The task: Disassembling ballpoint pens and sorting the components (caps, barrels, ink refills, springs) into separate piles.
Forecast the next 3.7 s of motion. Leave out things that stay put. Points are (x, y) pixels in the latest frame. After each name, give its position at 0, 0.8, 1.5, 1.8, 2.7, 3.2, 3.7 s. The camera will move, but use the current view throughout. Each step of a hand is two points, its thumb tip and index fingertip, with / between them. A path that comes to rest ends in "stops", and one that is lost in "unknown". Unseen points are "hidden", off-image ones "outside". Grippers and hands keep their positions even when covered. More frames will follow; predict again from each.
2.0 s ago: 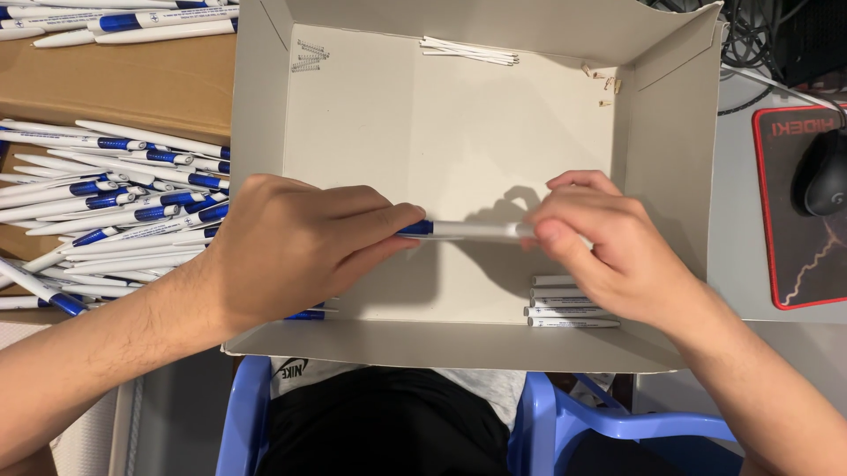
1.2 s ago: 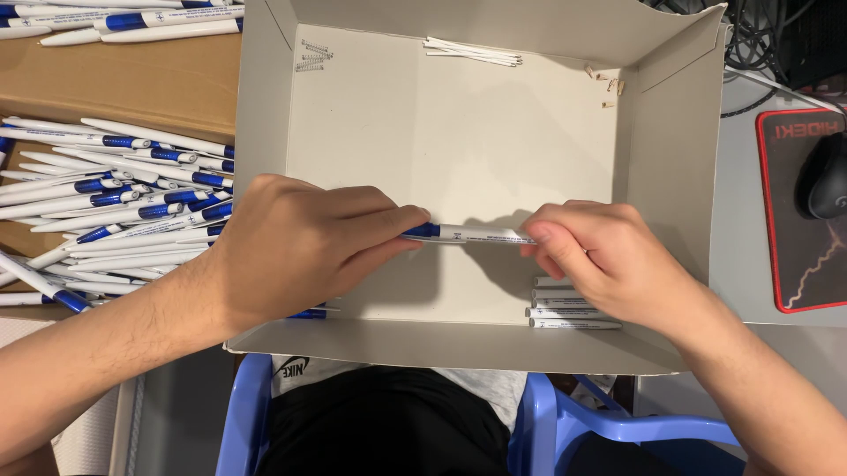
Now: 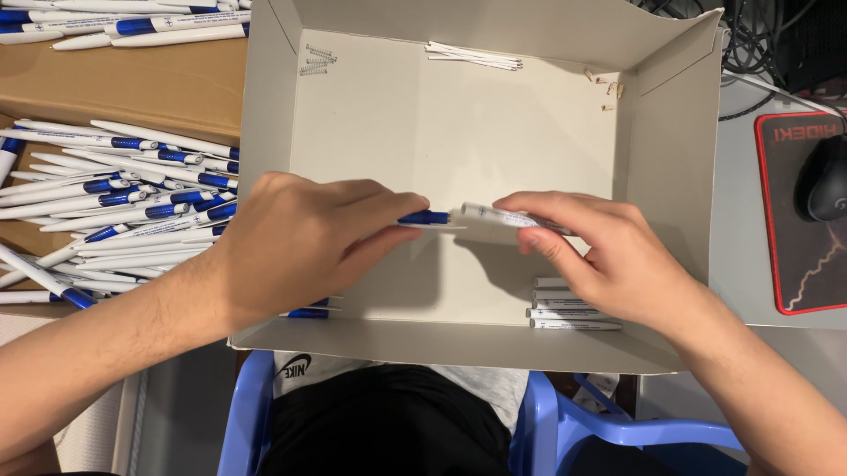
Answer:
blue pen cap with white clip: (423, 218) (386, 199) (376, 214) (363, 212) (336, 204) (371, 216) (401, 180)
white pen barrel: (510, 218) (497, 239) (530, 239) (562, 228) (562, 271) (563, 279) (563, 279)
thin white ink refill: hidden (441, 249) (448, 251) (443, 245) (427, 224) (448, 238) (417, 215)
small metal spring: hidden hidden (479, 247) (480, 241) (464, 217) (486, 231) (535, 217)
left hand: (408, 227)/(414, 204) (414, 247)/(390, 224) (402, 254)/(366, 249) (386, 248)/(340, 246) (363, 238)/(312, 237) (389, 249)/(365, 236) (389, 196)/(372, 208)
right hand: (527, 234)/(504, 212) (530, 240)/(506, 219) (565, 232)/(544, 220) (596, 227)/(579, 210) (582, 276)/(577, 265) (548, 228)/(533, 236) (542, 231)/(541, 233)

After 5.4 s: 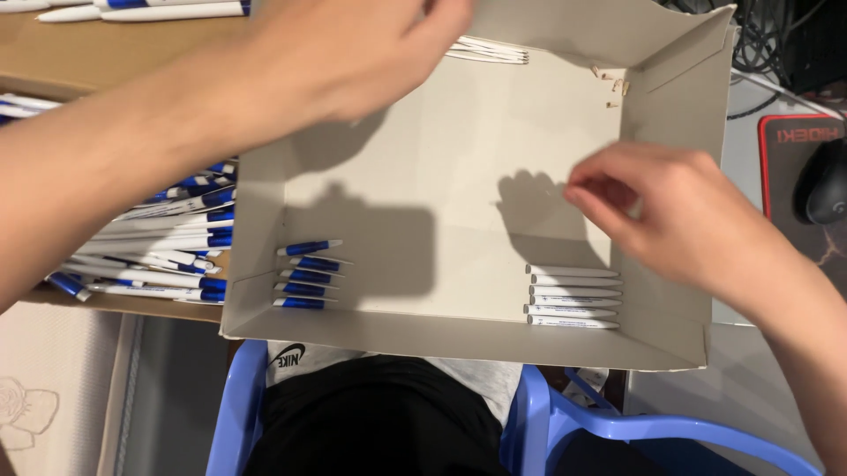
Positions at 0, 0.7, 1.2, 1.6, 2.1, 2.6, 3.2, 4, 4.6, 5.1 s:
blue pen cap with white clip: hidden (338, 124) (345, 140) (427, 203) (428, 209) (408, 202) (371, 216) (340, 223) (314, 229) (314, 229)
small pen clicker insert: hidden hidden hidden hidden (457, 209) (606, 70) hidden hidden hidden hidden
left hand: outside/(389, 31) (327, 149)/(331, 121) (319, 156)/(320, 150) (334, 175)/(380, 191) (366, 184)/(391, 193) (323, 170)/(379, 192) (298, 192)/(313, 225) (291, 209)/(289, 243) unknown
right hand: (570, 201)/(569, 196) (394, 54)/(393, 61) (388, 23)/(370, 53) (451, 220)/(417, 209) (480, 199)/(459, 197) (653, 83)/(636, 80) (556, 155)/(573, 159) (573, 254)/(583, 267) (581, 248)/(576, 241) (585, 243)/(576, 239)

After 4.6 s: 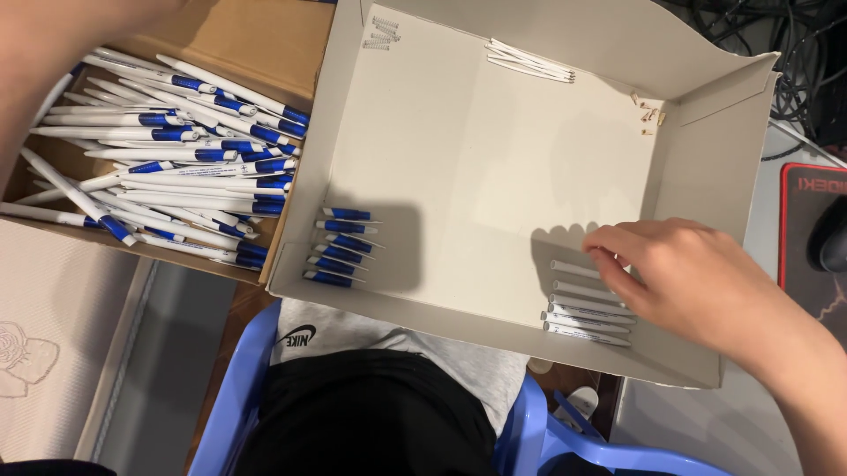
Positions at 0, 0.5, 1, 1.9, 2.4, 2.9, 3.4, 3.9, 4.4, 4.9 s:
blue pen cap with white clip: hidden hidden (310, 42) (459, 235) (452, 236) (459, 234) (459, 249) (456, 239) stops
white pen barrel: hidden hidden (447, 36) (524, 248) (512, 243) (511, 246) (514, 257) (515, 248) (510, 245) (505, 250)
right hand: (606, 261)/(600, 254) (610, 256)/(602, 252) (655, 231)/(636, 218) (549, 262)/(536, 242) (545, 253)/(531, 234) (537, 254)/(538, 254) (541, 259)/(542, 264) (544, 253)/(530, 237) (536, 257)/(531, 251) (534, 258)/(532, 262)

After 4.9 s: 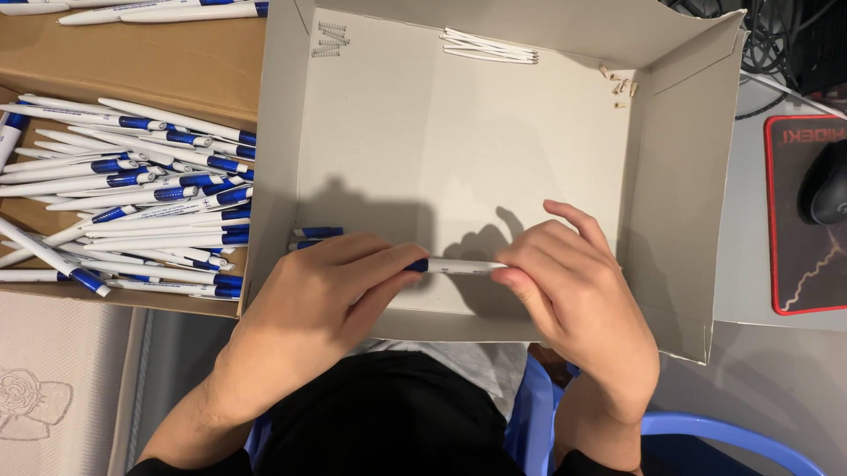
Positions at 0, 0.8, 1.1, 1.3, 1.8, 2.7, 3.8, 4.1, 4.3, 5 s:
white pen barrel: (468, 267) (470, 271) (477, 272) (472, 273) (477, 276) (468, 278) (494, 272) (492, 266) (503, 265) (503, 277)
left hand: (416, 278)/(425, 267) (417, 281)/(426, 268) (417, 283)/(426, 266) (418, 284)/(427, 268) (417, 287)/(426, 273) (418, 292)/(427, 275) (417, 284)/(422, 275) (408, 279)/(421, 251) (394, 273)/(413, 249) (440, 289)/(445, 274)
right hand: (498, 272)/(501, 272) (497, 278)/(488, 264) (490, 286)/(493, 255) (494, 279)/(497, 276) (485, 291)/(489, 267) (488, 285)/(487, 278) (505, 267)/(510, 268) (499, 269)/(505, 262) (510, 270)/(517, 261) (528, 278)/(518, 255)

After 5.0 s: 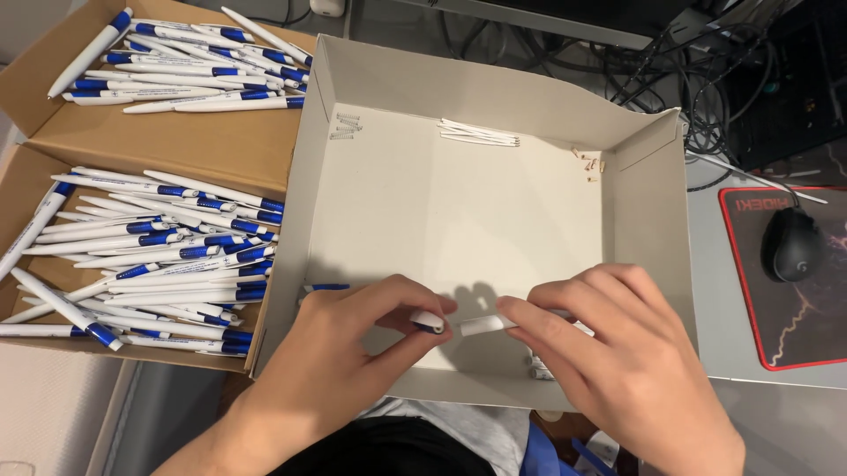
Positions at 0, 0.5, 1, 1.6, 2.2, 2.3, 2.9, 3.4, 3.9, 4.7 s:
blue pen cap with white clip: (426, 321) (411, 322) (366, 317) (347, 311) (347, 310) (350, 311) (357, 324) (306, 316) (328, 325) (358, 333)
white pen barrel: (495, 323) (513, 308) (569, 302) (558, 328) (553, 332) (553, 331) (560, 332) stops
thin white ink refill: hidden (456, 317) (456, 304) (447, 291) (445, 292) (447, 295) (440, 311) (402, 289) (417, 303) (409, 329)
small metal spring: hidden hidden (507, 301) (493, 283) (489, 285) (491, 288) (493, 314) (491, 229) (358, 145) hidden
left hand: (438, 335)/(443, 321) (403, 329)/(423, 323) (367, 320)/(380, 312) (341, 307)/(362, 303) (345, 309)/(359, 306) (346, 309)/(364, 305) (347, 317)/(366, 309) (294, 310)/(316, 300) (323, 323)/(336, 312) (350, 332)/(361, 321)
right hand: (517, 324)/(507, 303) (534, 315)/(528, 285) (584, 304)/(584, 282) (580, 334)/(572, 329) (597, 333)/(561, 321) (582, 330)/(563, 321) (514, 309)/(516, 331) (501, 229)/(494, 238) (358, 134)/(364, 149) (440, 336)/(439, 340)

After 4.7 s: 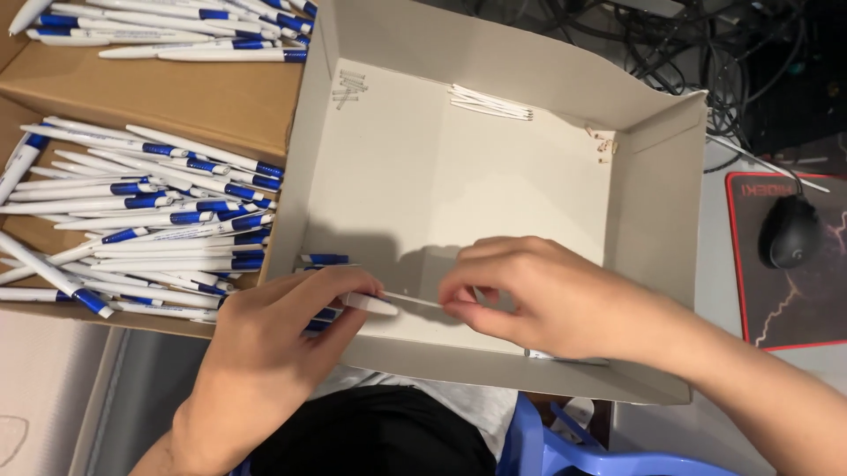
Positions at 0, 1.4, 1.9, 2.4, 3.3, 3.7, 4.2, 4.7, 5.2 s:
blue pen cap with white clip: (369, 304) (371, 316) (430, 298) (464, 320) (433, 305) (398, 292) (381, 284) (360, 221) hidden
thin white ink refill: (421, 301) (473, 94) hidden hidden hidden hidden hidden hidden hidden
small pen clicker insert: hidden hidden hidden hidden (488, 274) (590, 145) hidden hidden hidden
left hand: (361, 303)/(373, 292) (370, 328)/(378, 290) (396, 293)/(409, 287) (425, 304)/(456, 303) (399, 307)/(432, 294) (367, 298)/(374, 284) (339, 292)/(363, 271) (308, 207)/(311, 224) (304, 222)/(321, 272)
right hand: (452, 309)/(450, 313) (546, 136)/(514, 121) (474, 298)/(424, 278) (465, 322)/(430, 312) (498, 264)/(487, 263) (602, 151)/(615, 162) (622, 156)/(621, 181) (594, 171)/(601, 190) (576, 330)/(566, 316)

